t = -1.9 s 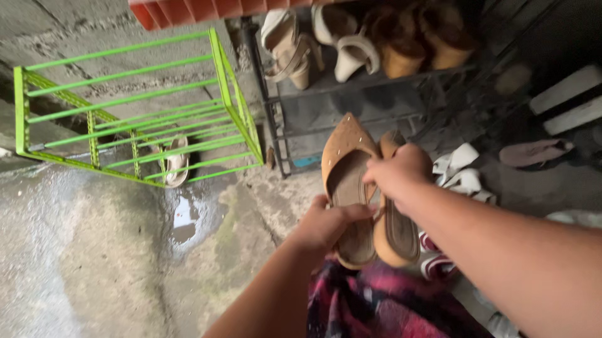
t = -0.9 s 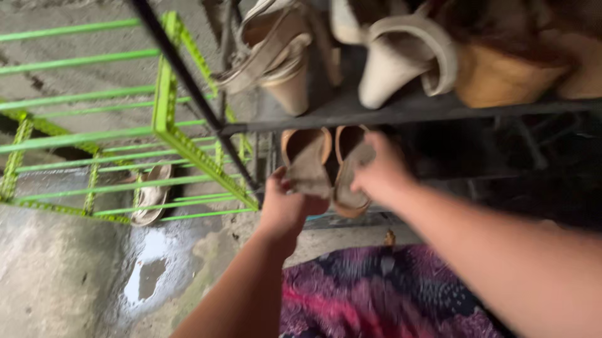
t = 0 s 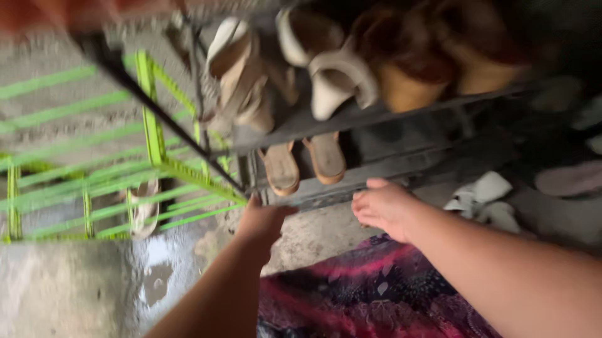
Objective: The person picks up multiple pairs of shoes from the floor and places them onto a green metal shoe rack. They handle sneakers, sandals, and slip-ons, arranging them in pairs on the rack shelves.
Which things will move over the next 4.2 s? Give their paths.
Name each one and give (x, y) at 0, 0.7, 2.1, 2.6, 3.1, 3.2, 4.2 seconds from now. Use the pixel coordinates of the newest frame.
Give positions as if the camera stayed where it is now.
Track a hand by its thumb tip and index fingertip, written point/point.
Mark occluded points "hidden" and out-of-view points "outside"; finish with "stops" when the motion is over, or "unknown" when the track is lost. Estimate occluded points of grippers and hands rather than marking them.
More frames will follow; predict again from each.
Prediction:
maroon and pink sneaker: (459, 277) (459, 277) (459, 277) (459, 277) (455, 273) (460, 268) (544, 244)
maroon and pink sneaker: (483, 315) (483, 315) (483, 315) (483, 315) (494, 320) (498, 314) outside
left hand: (293, 204)/(275, 194) (467, 335)/(432, 255) outside (525, 331)/(505, 322) (477, 300)/(471, 284) (482, 305)/(481, 291) outside
right hand: (357, 199)/(368, 181) outside outside outside outside outside outside

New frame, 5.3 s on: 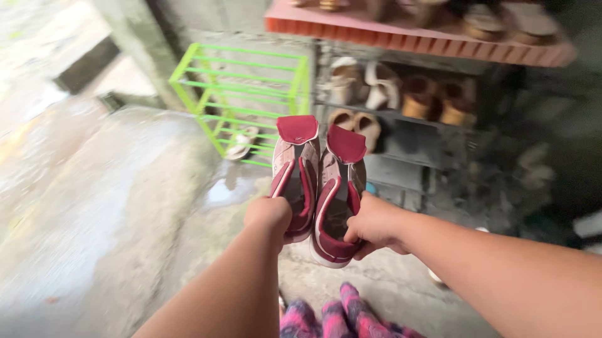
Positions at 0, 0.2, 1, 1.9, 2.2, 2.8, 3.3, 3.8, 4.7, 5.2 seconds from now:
maroon and pink sneaker: (295, 180) (239, 174) (157, 124) (203, 47) (206, 43) (206, 38) (211, 36) stops
maroon and pink sneaker: (340, 195) (283, 183) (191, 124) (227, 53) (231, 50) (225, 41) (233, 39) stops
left hand: (279, 208)/(284, 199) (228, 205)/(236, 193) (151, 147)/(162, 139) (197, 56)/(201, 62) (201, 55)/(204, 60) (202, 55)/(201, 50) (216, 46)/(222, 26) (292, 118)/(321, 92) (436, 162)/(444, 157) (501, 169)/(489, 163)
right hand: (344, 238)/(342, 208) (288, 222)/(292, 197) (197, 151)/(201, 134) (230, 71)/(238, 60) (236, 64)/(243, 55) (223, 62)/(246, 56) (255, 82)/(286, 72) (297, 192)/(349, 199) (477, 202)/(493, 196) (580, 200)/(578, 188)

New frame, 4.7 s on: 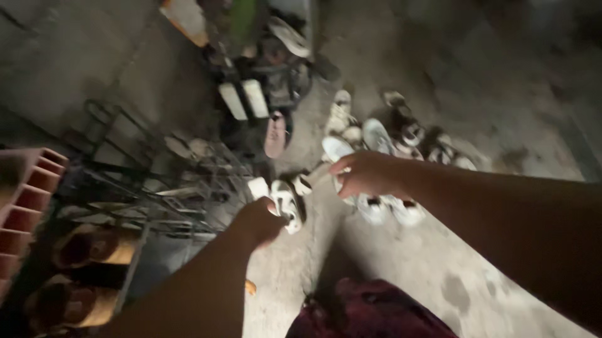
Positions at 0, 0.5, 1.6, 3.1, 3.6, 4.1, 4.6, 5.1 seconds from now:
white laceless sneaker with black swoosh: (261, 192) (261, 192) (266, 192) (234, 160) (214, 191) (227, 329) outside outside
white laceless sneaker with black swoosh: (288, 205) (288, 205) (284, 191) (261, 151) (242, 168) (239, 280) outside outside
left hand: (287, 222)/(274, 214) (282, 172)/(272, 178) (262, 199)/(248, 199) (247, 180)/(235, 184) (241, 213)/(230, 219) (264, 335)/outside outside outside
right hand: (339, 196)/(328, 184) (321, 134)/(303, 132) (284, 184)/(288, 171) (268, 158)/(262, 144) (260, 175)/(241, 156) (264, 278)/(224, 266) outside outside

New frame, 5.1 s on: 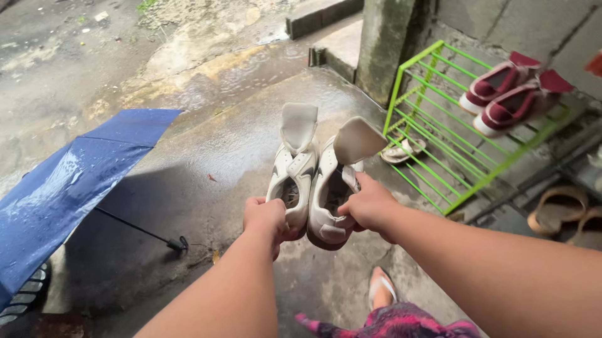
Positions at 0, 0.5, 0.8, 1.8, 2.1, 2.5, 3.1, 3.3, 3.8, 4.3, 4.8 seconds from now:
white laceless sneaker with black swoosh: (293, 176) (311, 115) (334, 61) (364, 5) (372, 10) (380, 18) (394, 14) (394, 14) hidden hidden hidden
white laceless sneaker with black swoosh: (336, 186) (349, 125) (367, 71) (390, 7) (394, 11) (400, 23) (418, 11) (418, 11) hidden hidden hidden
left hand: (281, 211)/(274, 201) (295, 151)/(289, 147) (313, 97)/(309, 93) (344, 39)/(340, 40) (350, 46)/(352, 46) (358, 57)/(339, 52) (408, 93)/(404, 73) (468, 157)/(468, 130) outside outside outside
right hand: (342, 209)/(349, 178) (354, 153)/(353, 137) (366, 105)/(371, 93) (383, 58)/(408, 45) (383, 64)/(411, 53) (386, 71)/(414, 67) (447, 118)/(486, 126) (492, 179)/(545, 206) outside outside outside

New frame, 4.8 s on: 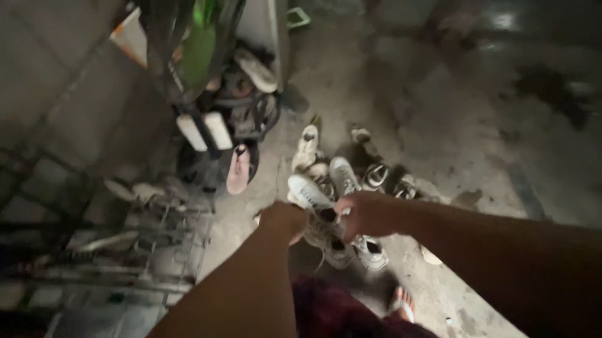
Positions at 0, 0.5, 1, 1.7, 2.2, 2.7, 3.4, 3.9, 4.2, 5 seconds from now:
white lace-up sneaker: (312, 198) (312, 198) (312, 198) (322, 202) (338, 201) (345, 169) (360, 140) (351, 244) outside outside
white lace-up sneaker: (345, 178) (345, 178) (345, 178) (359, 185) (356, 182) (371, 153) (394, 108) (358, 191) outside outside
left hand: (297, 231)/(298, 229) (342, 203)/(339, 201) (363, 193)/(351, 201) (332, 217)/(324, 217) (338, 215)/(331, 211) (349, 190)/(342, 192) (370, 170)/(358, 165) (368, 267)/(362, 266) outside outside
right hand: (345, 241)/(337, 216) (394, 188)/(378, 176) (394, 174)/(390, 170) (367, 203)/(372, 195) (376, 205)/(369, 189) (391, 167)/(384, 160) (421, 116)/(407, 107) (383, 191)/(366, 182) (360, 314)/(336, 304) outside

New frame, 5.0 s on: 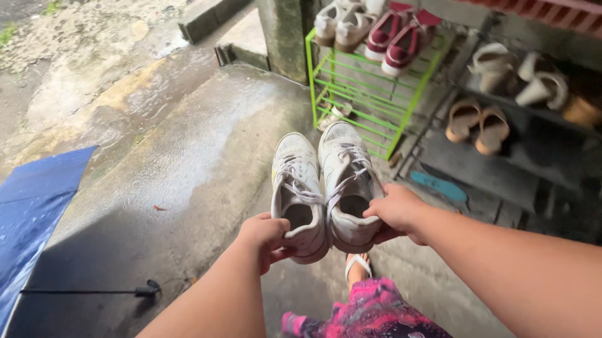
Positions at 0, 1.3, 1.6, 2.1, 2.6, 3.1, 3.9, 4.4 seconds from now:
white lace-up sneaker: (299, 195) (316, 45) (323, 39) (324, 32) (320, 18) (320, 18) hidden hidden
white lace-up sneaker: (349, 186) (342, 43) (348, 44) (343, 45) (335, 18) (335, 18) hidden hidden
left hand: (288, 229)/(291, 220) (310, 78)/(312, 79) (315, 62)/(317, 62) (326, 59)/(324, 53) (318, 46)/(310, 42) (359, 52)/(354, 50) (475, 282)/(471, 275) outside
right hand: (366, 211)/(377, 191) (355, 81)/(358, 81) (361, 78)/(363, 76) (355, 78)/(364, 79) (347, 65)/(355, 67) (367, 74)/(376, 80) outside outside

